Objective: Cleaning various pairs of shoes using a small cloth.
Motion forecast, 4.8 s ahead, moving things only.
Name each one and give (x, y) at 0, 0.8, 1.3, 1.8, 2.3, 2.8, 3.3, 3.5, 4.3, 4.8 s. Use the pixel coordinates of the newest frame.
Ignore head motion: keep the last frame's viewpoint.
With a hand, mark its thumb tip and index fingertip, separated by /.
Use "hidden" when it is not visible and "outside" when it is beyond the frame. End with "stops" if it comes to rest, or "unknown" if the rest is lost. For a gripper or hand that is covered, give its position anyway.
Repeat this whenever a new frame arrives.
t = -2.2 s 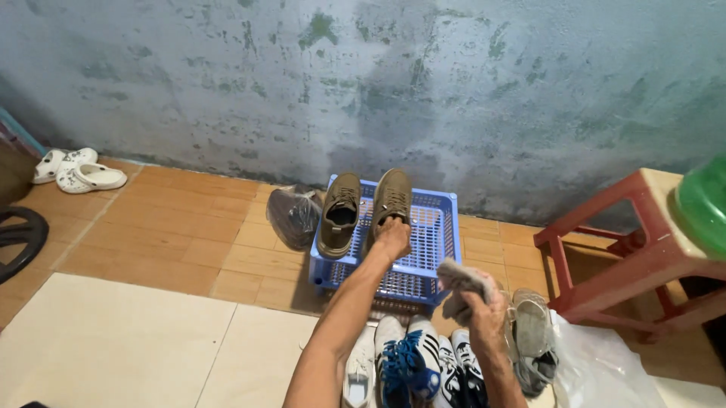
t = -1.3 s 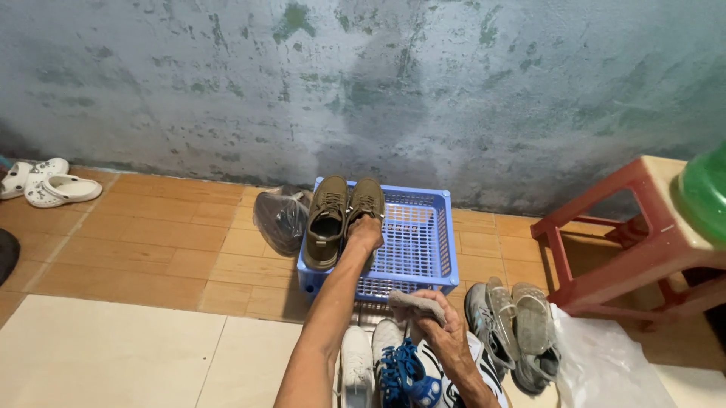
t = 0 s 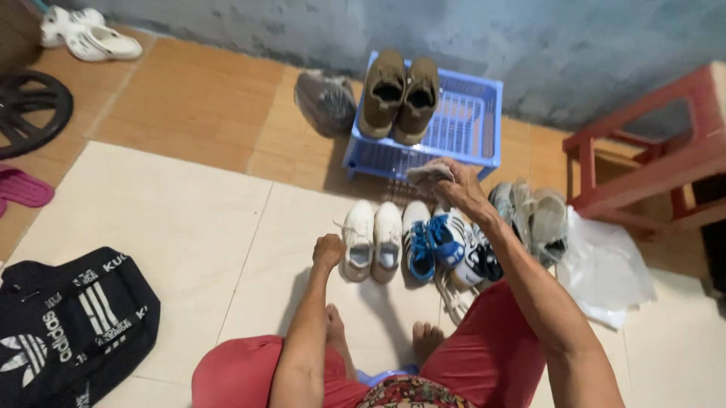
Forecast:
small pinkish-grey cloth: (429, 176) (419, 180) (387, 214) (415, 166) (421, 174) (339, 294) (363, 233) (366, 233) (423, 272) (428, 283)
white sneaker: (358, 239) (348, 236) (355, 214) (386, 226) (385, 217) (392, 243) (337, 236) (363, 221) (495, 77) (461, 98)
left hand: (338, 244)/(339, 247) (355, 265)/(353, 257) (367, 233)/(369, 221) (392, 268)/(388, 249) (374, 273)/(381, 261) (372, 302)/(373, 296) (363, 235)/(362, 234) (344, 212)/(350, 216) (480, 145)/(498, 135) (472, 133)/(474, 129)
right hand: (431, 186)/(424, 174) (423, 191)/(417, 171) (393, 206)/(384, 194) (422, 176)/(422, 158) (414, 182)/(419, 171) (350, 288)/(329, 288) (375, 236)/(368, 226) (374, 255)/(368, 237) (389, 308)/(386, 301) (390, 304)/(391, 301)

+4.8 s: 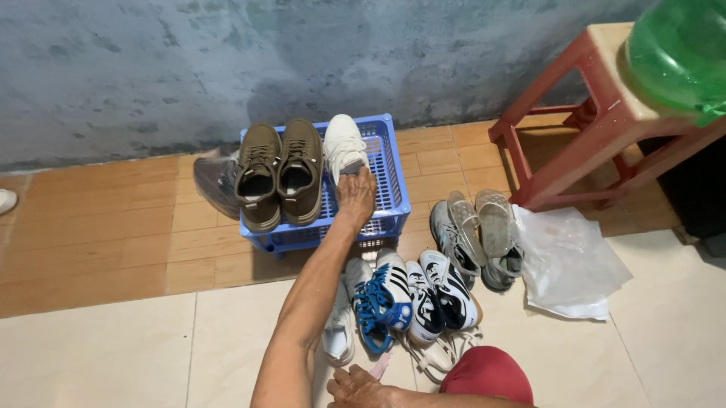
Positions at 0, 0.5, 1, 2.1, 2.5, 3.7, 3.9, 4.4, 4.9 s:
small pinkish-grey cloth: (380, 365) (377, 363) (379, 359) (365, 278) (350, 279) (293, 337) (324, 274) outside (358, 281)
white sneaker: (346, 153) (344, 157) (344, 156) (344, 171) stops
white sneaker: (338, 329) (338, 329) (338, 329) (338, 329) (322, 310) (293, 376) (304, 362) (344, 363) (308, 349)
left hand: (369, 187)/(370, 181) (369, 189)/(370, 177) (362, 191)/(363, 179) (346, 327)/(339, 322) (342, 333)/(340, 331) (335, 386)/(331, 368) outside/(328, 406) (335, 402)/(336, 388) (331, 383)/(322, 379)
right hand: outside/(346, 405) (341, 406)/(343, 398) outside/(345, 402) (382, 289)/(369, 274) (356, 283)/(352, 274) (296, 340)/(291, 325) (328, 282)/(324, 274) outside (365, 301)/(359, 276)

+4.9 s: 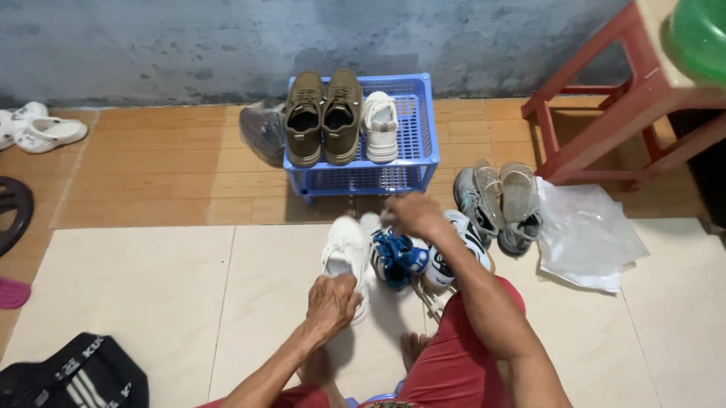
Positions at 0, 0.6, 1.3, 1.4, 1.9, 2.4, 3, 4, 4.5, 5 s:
small pinkish-grey cloth: (389, 215) (496, 140) (478, 145) (474, 148) (469, 147) (434, 152) (409, 166) (359, 197) (349, 295) (344, 262)
white sneaker: (345, 257) (450, 91) (417, 105) (417, 104) (422, 112) stops
striped shoe with blue laces: (386, 255) (386, 255) (386, 255) (386, 255) (386, 255) (376, 237) (343, 260) (356, 245) (318, 250) (344, 240)
left hand: (358, 297)/(350, 293) (456, 145)/(451, 141) (427, 135)/(423, 126) (426, 136)/(422, 127) (404, 203)/(402, 197) (388, 266)/(382, 283) (338, 292)/(329, 297) (365, 263)/(363, 249) (289, 261)/(328, 243) (323, 267)/(350, 255)
right hand: (394, 233)/(390, 212) (501, 151)/(511, 135) (482, 155)/(487, 140) (478, 156)/(484, 143) (470, 160)/(476, 141) (439, 165)/(441, 144) (415, 175)/(413, 156) (375, 209)/(366, 187) (360, 289)/(343, 289) (344, 267)/(332, 257)

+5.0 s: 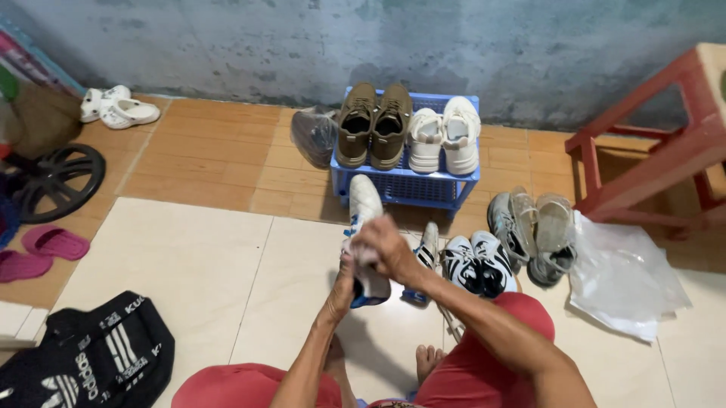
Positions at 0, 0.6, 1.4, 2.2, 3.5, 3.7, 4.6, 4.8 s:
small pinkish-grey cloth: (364, 254) (362, 237) (409, 245) (420, 280) (430, 217) (425, 204) (401, 201) (376, 235)
striped shoe with blue laces: (366, 232) (369, 256) (359, 241) (353, 195) (348, 182) stops
striped shoe with blue laces: (423, 264) (423, 264) (423, 264) (423, 264) (423, 264) (413, 260) (389, 245) (383, 242)
left hand: (344, 257)/(369, 251) (372, 293)/(368, 287) (375, 279)/(365, 270) (379, 198)/(379, 197) (385, 223)/(378, 210) (410, 267)/(402, 270) (378, 245)/(386, 249) (354, 244)/(375, 249)
right hand: (363, 258)/(353, 246) (376, 235)/(362, 219) (411, 243)/(411, 239) (437, 275)/(420, 263) (451, 221)/(439, 202) (446, 211)/(434, 189) (417, 205)/(404, 186) (393, 248)/(372, 227)

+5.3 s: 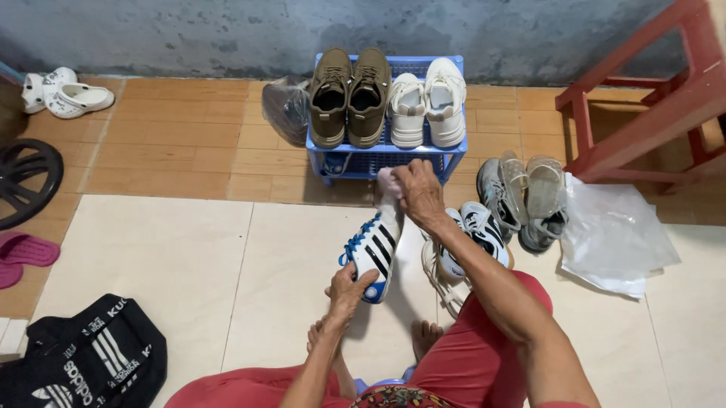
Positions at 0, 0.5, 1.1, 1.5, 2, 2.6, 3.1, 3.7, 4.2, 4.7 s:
small pinkish-grey cloth: (389, 185) (396, 195) (353, 272) (402, 207) (406, 234) (403, 240) (474, 167) (467, 152) (438, 158) (401, 193)
striped shoe with blue laces: (373, 249) (369, 246) (398, 267) (359, 236) (385, 180) (371, 174) (369, 169) (366, 162) stops
white and black gum-sole sneaker: (453, 256) (453, 256) (453, 256) (453, 256) (453, 256) (453, 256) (453, 256) (470, 146) (366, 208) (368, 217)
left hand: (378, 271)/(370, 264) (362, 285)/(354, 285) (385, 299)/(384, 297) (372, 256)/(359, 250) (387, 205)/(390, 190) (385, 170)/(386, 161) (385, 165)/(385, 157) (457, 246)/(456, 221) (367, 277)/(370, 259) (370, 259)/(364, 253)
right hand: (402, 193)/(397, 172) (405, 202)/(409, 188) (367, 263)/(357, 259) (420, 222)/(415, 208) (416, 234)/(417, 229) (424, 247)/(411, 230) (496, 178)/(487, 159) (488, 165)/(479, 145) (458, 163)/(447, 147) (420, 200)/(406, 181)

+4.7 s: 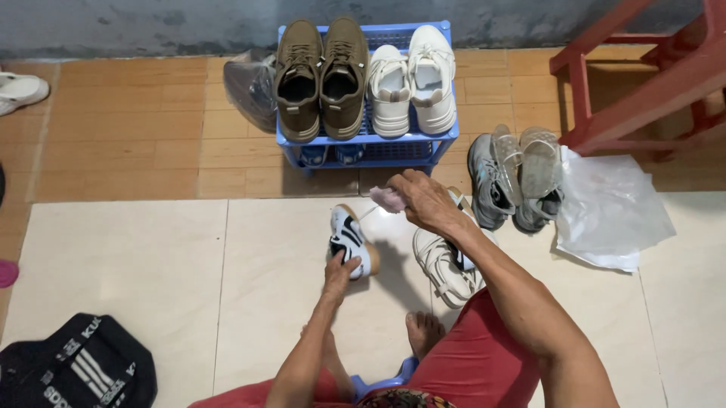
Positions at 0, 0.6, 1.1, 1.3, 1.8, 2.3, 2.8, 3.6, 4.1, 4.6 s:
small pinkish-grey cloth: (388, 199) (372, 209) (382, 191) (335, 278) (339, 309) (384, 264) (417, 227) (421, 230) (482, 139) (479, 142)
white and black gum-sole sneaker: (353, 241) (359, 251) (368, 255) (382, 241) (402, 272) (353, 265) (386, 169) (386, 130) (398, 119) (421, 105)
left hand: (359, 259)/(353, 251) (359, 276)/(360, 266) (369, 305)/(363, 301) (360, 304)/(365, 295) (375, 309)/(378, 300) (359, 263)/(345, 258) (388, 220)/(395, 211) (392, 147)/(395, 135) (401, 160)/(400, 151) (462, 238)/(460, 239)
right hand: (409, 205)/(392, 185) (380, 206)/(376, 193) (382, 198)/(381, 186) (344, 264)/(333, 264) (354, 288)/(334, 285) (400, 259)/(389, 247) (440, 224)/(429, 214) (446, 233)/(430, 219) (499, 157)/(494, 132) (499, 162)/(492, 132)

